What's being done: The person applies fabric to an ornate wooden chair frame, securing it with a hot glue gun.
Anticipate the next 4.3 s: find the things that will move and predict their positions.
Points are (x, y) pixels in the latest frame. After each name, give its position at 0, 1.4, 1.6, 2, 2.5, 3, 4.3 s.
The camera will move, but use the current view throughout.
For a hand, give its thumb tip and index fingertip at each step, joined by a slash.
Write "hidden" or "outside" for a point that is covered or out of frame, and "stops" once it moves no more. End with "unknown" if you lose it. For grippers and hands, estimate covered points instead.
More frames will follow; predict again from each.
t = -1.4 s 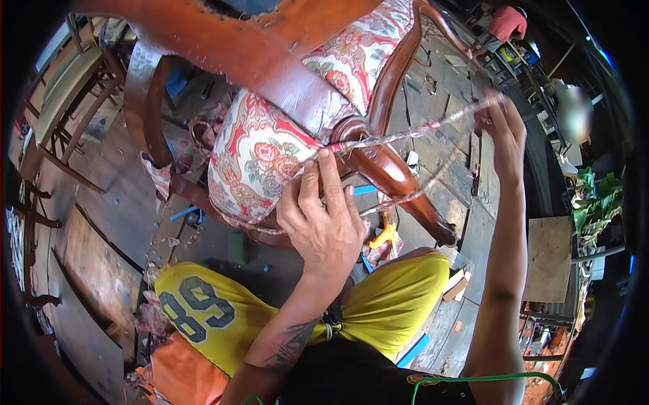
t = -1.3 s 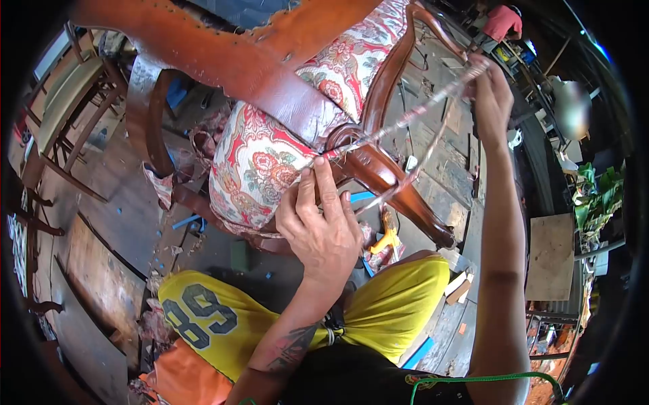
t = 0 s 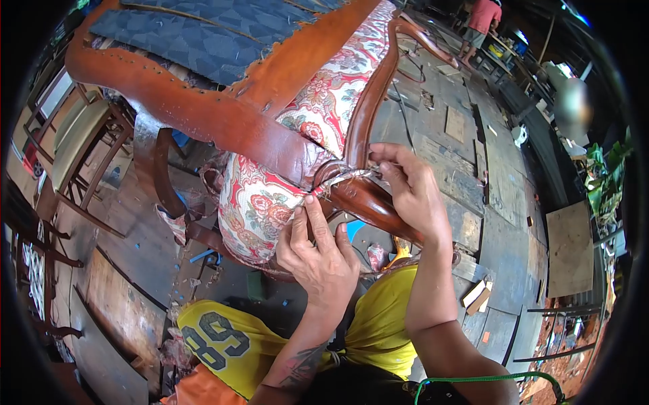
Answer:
floral fabric trim cord: (357, 174) (345, 174) (343, 177) (341, 177) (335, 175) stops
right hand: (383, 165)/(374, 152) (362, 169)/(357, 161) (358, 170)/(356, 162) (355, 175)/(353, 169) (347, 167)/(341, 158) (360, 162)/(347, 155) (351, 164)/(344, 158)

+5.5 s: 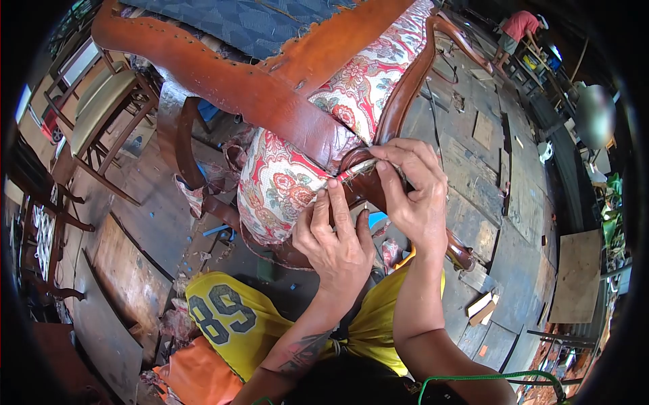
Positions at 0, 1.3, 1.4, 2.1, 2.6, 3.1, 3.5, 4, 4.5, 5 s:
floral fabric trim cord: (357, 168) (331, 184) (331, 184) (326, 191) (330, 276) (344, 261) (319, 195) stops
left hand: (362, 211)/(331, 182) (322, 192)/(316, 180) (321, 191)/(317, 182) (307, 179)/(304, 170) (318, 181)/(315, 181) (314, 187)/(312, 182) (295, 194)/(292, 185) (316, 204)/(306, 196) (339, 215)/(333, 214) (328, 236)/(310, 210)
right hand: (375, 166)/(378, 153) (347, 180)/(362, 163) (347, 180)/(363, 163) (348, 181)/(363, 165) (348, 167)/(359, 152) (346, 173)/(357, 157) (346, 179)/(361, 162) stops

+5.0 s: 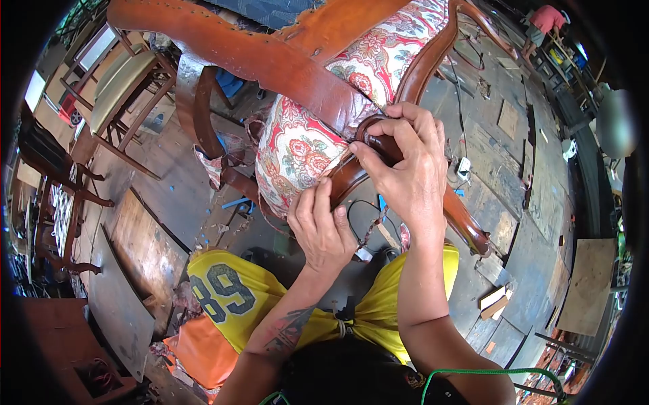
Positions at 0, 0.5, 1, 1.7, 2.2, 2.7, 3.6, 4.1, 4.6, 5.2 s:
left hand: (342, 206)/(325, 179) (314, 175)/(308, 164) (315, 173)/(306, 164) (316, 177)/(309, 172) (311, 175)/(305, 165) (310, 173)/(300, 169) (353, 212)/(330, 176) (350, 209)/(326, 172) (353, 207)/(330, 168) (348, 207)/(325, 174)

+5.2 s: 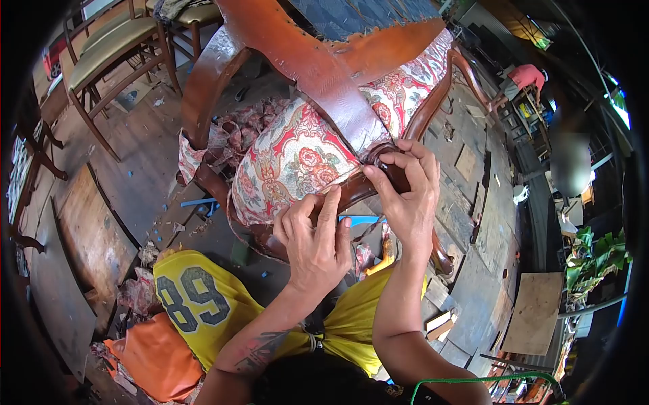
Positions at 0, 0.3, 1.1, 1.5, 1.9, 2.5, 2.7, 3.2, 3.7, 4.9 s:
floral fabric trim cord: (349, 174) (349, 176) (387, 217) (350, 200) (368, 203) (354, 192) (352, 197) (350, 207) (333, 209) (364, 198)
yellow hot glue gun: (386, 257) (386, 257) (386, 257) (386, 257) (386, 257) (386, 257) (386, 257) (386, 257) (386, 257) (518, 304)
left hand: (348, 221)/(335, 187) (341, 216)/(329, 186) (385, 244)/(378, 232) (349, 225)/(355, 224) (344, 217)/(351, 199) (349, 205)/(363, 170) (351, 204)/(364, 171) (354, 203)/(362, 174) (359, 206)/(366, 174) (361, 204)/(371, 172)
right hand: (368, 170)/(387, 157) (368, 170)/(386, 157) (399, 241)/(397, 241) (375, 255)/(374, 248) (391, 254)/(390, 247) (366, 217)/(377, 203) (365, 219)/(373, 205) (388, 256)/(387, 261) (393, 289)/(391, 290) (507, 303)/(510, 288)

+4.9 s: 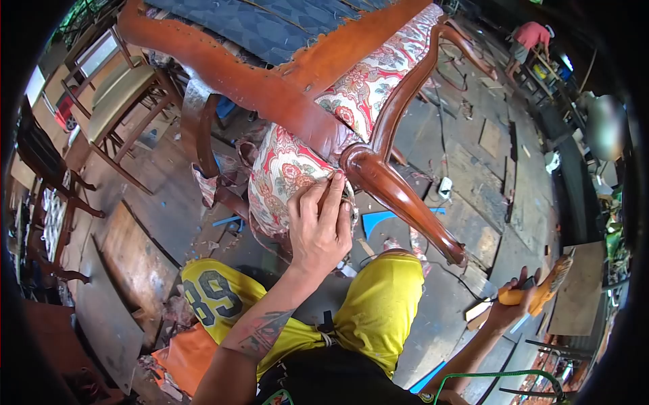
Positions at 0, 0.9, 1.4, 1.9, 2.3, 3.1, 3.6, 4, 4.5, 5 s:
floral fabric trim cord: (351, 197) (356, 198) (286, 251) stops
yellow hot glue gun: (542, 291) (424, 166) (351, 168) (263, 167) (240, 166) (224, 169) (217, 166) (215, 163) (174, 166) (242, 176)
left hand: (343, 204)/(341, 174) (335, 207)/(338, 175) (357, 227)/(356, 202) (416, 317)/(401, 212) (424, 317)/(385, 201) (418, 307)/(396, 222) (415, 315)/(393, 220) (412, 301)/(388, 212) (414, 271)/(406, 250) (417, 256)/(413, 230)
right hand: (532, 288)/(536, 270) (456, 253)/(448, 230) (397, 254)/(402, 225) (381, 256)/(388, 213) (384, 256)/(398, 212) (384, 277)/(388, 238) (384, 266)/(385, 228) (392, 276)/(391, 241) unknown

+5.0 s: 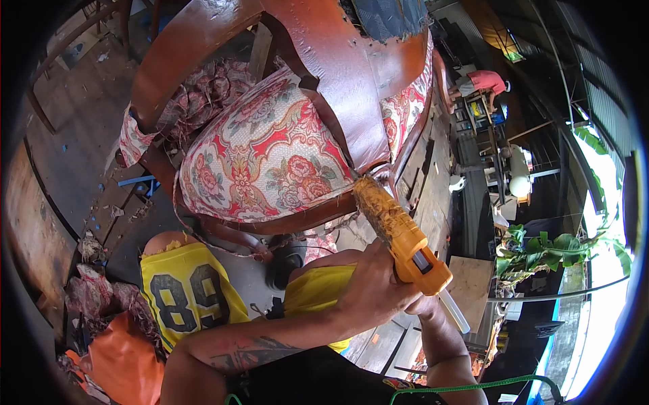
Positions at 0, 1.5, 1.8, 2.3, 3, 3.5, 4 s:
left hand: (426, 282)/(412, 255) (412, 276)/(411, 256) (414, 278)/(411, 258) stops
right hand: (376, 286)/(374, 267) (375, 293)/(377, 256) (377, 295)/(379, 257) (372, 297)/(375, 259) (376, 299)/(379, 261) stops

